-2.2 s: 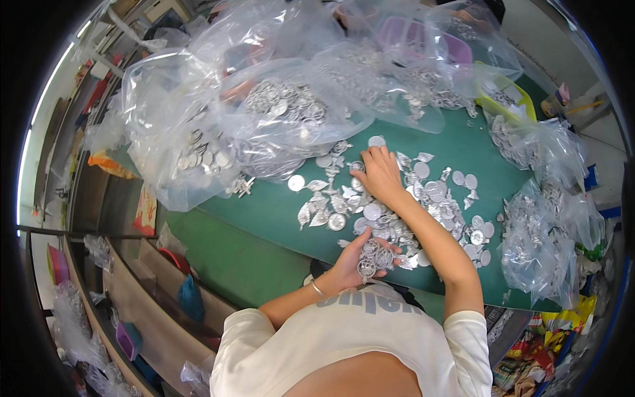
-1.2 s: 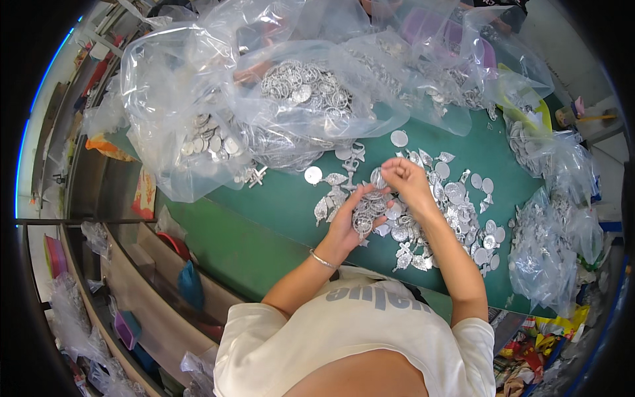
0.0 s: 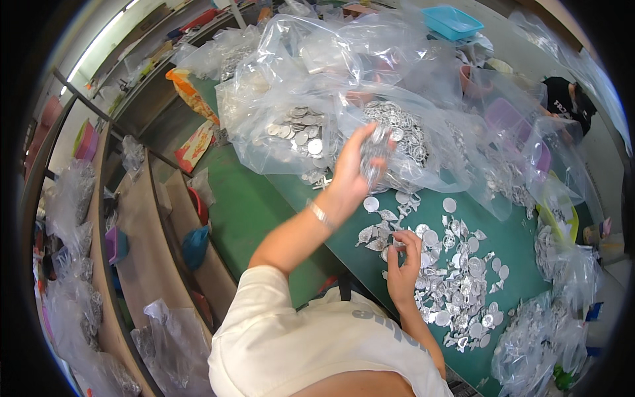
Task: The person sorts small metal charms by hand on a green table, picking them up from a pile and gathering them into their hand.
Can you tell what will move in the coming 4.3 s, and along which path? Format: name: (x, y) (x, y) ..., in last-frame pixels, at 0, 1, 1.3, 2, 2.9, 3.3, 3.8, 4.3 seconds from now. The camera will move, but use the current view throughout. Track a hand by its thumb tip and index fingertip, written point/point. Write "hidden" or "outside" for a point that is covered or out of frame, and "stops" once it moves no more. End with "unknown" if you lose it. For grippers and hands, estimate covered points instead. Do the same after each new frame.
large clear plastic bag of openwork charms: (395, 134) (397, 126) (401, 128) (398, 129) (404, 123) (400, 118) (401, 114) (407, 126)
left hand: (371, 127)/(384, 130) (379, 150)/(391, 140) (385, 129)/(388, 102) (350, 78)/(348, 74) (410, 151)/(402, 141) (374, 142)/(396, 112) (374, 142)/(398, 110) (434, 210)/(452, 202)
right hand: (392, 247)/(395, 236) (461, 97)/(460, 114) (466, 103)/(462, 119) (494, 133)/(481, 138) (482, 146)/(450, 150) (468, 159)/(459, 164) (480, 96)/(472, 101) (473, 101)/(465, 107)

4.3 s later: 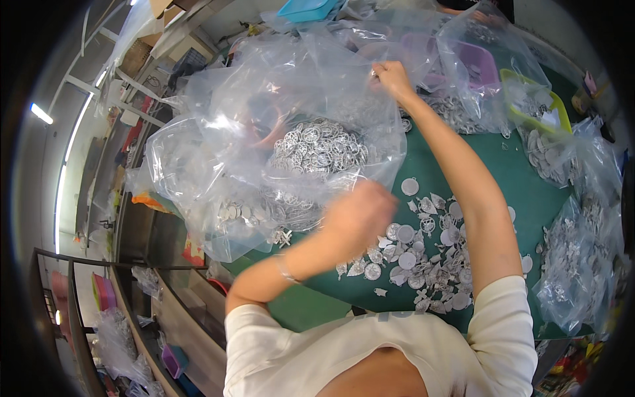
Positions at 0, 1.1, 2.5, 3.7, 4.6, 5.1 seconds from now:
left hand: (379, 219)/(390, 203) (398, 159)/(395, 144) (403, 213)/(403, 190) (433, 275)/(445, 249) (440, 246)/(450, 223) (441, 235)/(445, 223)
right hand: (373, 64)/(371, 76) (397, 140)/(400, 132) (433, 213)/(432, 201) (454, 259)/(457, 239) (461, 249)/(465, 233) (491, 248)/(493, 242)

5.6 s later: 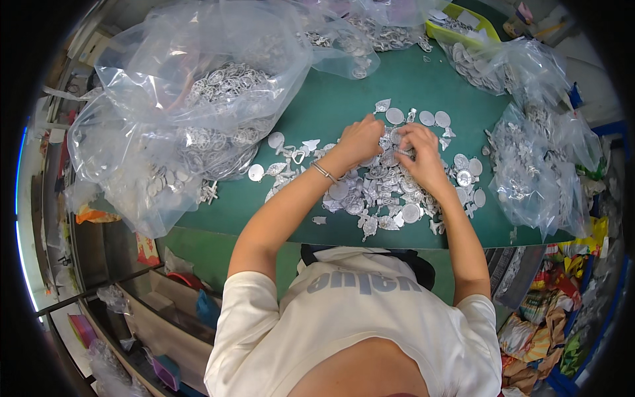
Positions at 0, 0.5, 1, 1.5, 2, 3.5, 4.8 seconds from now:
handful of silver ring charms: hidden hidden hidden hidden (370, 202) (382, 239) (313, 218)
left hand: (378, 152)/(380, 133) (380, 153)/(385, 135) (376, 142)/(377, 134) (368, 180)/(380, 162) (379, 184)/(388, 190) (383, 207)/(404, 214) (317, 216)/(322, 205)
right hand: (399, 154)/(404, 145) (436, 185)/(439, 178) (435, 172)/(441, 167) (418, 173)/(425, 173) (401, 195)/(406, 181) (402, 225)/(403, 216) (346, 173)/(334, 154)

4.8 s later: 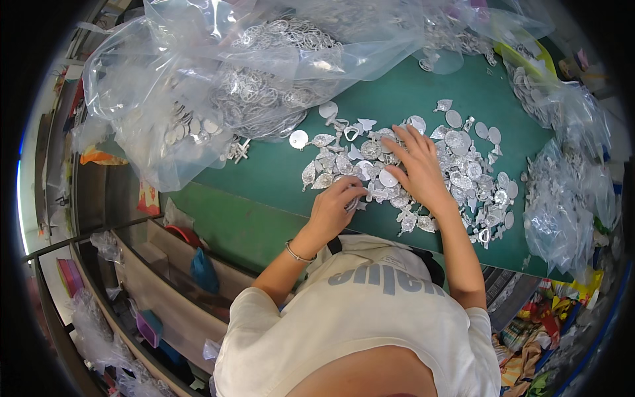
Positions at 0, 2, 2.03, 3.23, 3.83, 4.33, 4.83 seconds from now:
handful of silver ring charms: (350, 201) (336, 174) (340, 174) (378, 161) (395, 180) (409, 200) (392, 195)
left hand: (355, 200)/(363, 190) (344, 177)/(342, 155) (351, 177)/(350, 154) (382, 161)/(392, 148) (406, 184)/(414, 169) (418, 177)/(431, 185) (394, 171)/(408, 170)
right hand: (396, 163)/(390, 141) (435, 195)/(437, 189) (438, 194)/(442, 188) (439, 161)/(444, 148) (435, 162)/(435, 153) (457, 159)/(464, 148) (429, 205)/(433, 189)

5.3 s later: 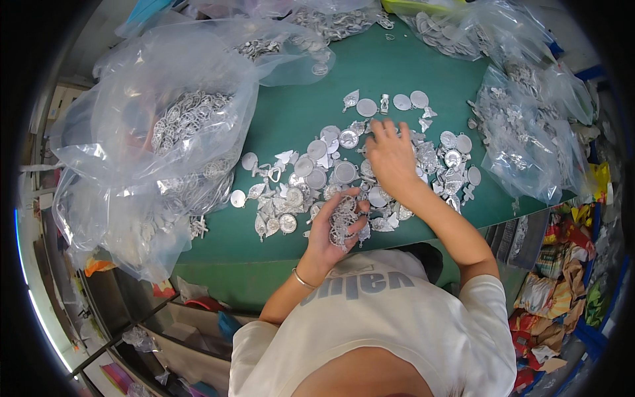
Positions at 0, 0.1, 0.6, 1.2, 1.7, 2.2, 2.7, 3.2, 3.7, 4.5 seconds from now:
handful of silver ring charms: (344, 220) (345, 220) (360, 222) (377, 257) (386, 265) (384, 266) (384, 265) (376, 255) (362, 239) (324, 209)
few small silver charms: hidden hidden hidden hidden hidden (470, 159) (484, 152) (481, 161) (455, 156) (265, 41)
left hand: (336, 194)/(355, 191) (337, 194)/(357, 190) (360, 194)/(370, 199) (385, 238)/(397, 248) (397, 245)/(408, 258) (397, 244)/(408, 255) (397, 247)/(407, 255) (388, 235)/(399, 241) (369, 217)/(381, 218) (315, 183)/(325, 176)
right hand: (372, 152)/(374, 140) (370, 152)/(372, 142) (420, 159)/(418, 144) (444, 157)/(440, 144) (453, 174)/(449, 164) (459, 152)/(458, 148) (479, 141)/(476, 153) (480, 146)/(478, 153) (447, 144)/(430, 130) (255, 30)/(255, 35)

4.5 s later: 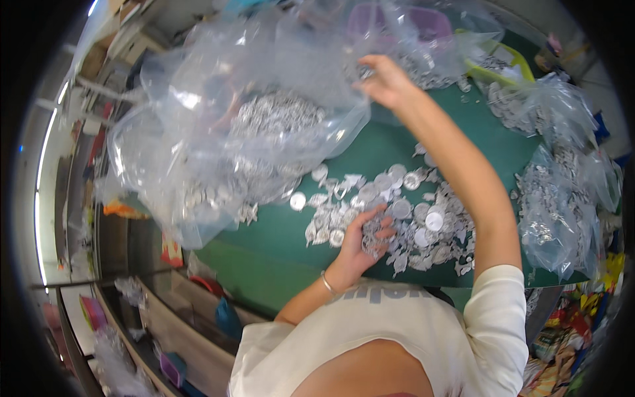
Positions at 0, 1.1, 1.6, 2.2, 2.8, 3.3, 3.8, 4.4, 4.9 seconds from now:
stack of round silver medallions: hidden hidden hidden (383, 213) (400, 208) (414, 203) (414, 231) (412, 231) (406, 236)
round silver medallions: hidden hidden (453, 219) (463, 227) (485, 235) (482, 228) (482, 242) (468, 247) (465, 238)
left hand: (374, 210)/(383, 207) (283, 109)/(279, 95) (400, 214)/(404, 196) (387, 210)/(387, 200) (416, 212)/(425, 197) (416, 209)/(416, 195) (423, 234)/(417, 223) (414, 224)/(421, 226) (411, 226)/(418, 237)
right hand: (360, 60)/(356, 63) (455, 238)/(457, 226) (449, 224)/(458, 215) (458, 240)/(455, 228) (484, 231)/(484, 221) (473, 226)/(478, 215) (483, 224)/(476, 215) (470, 225)/(458, 219) (460, 231)/(461, 225)

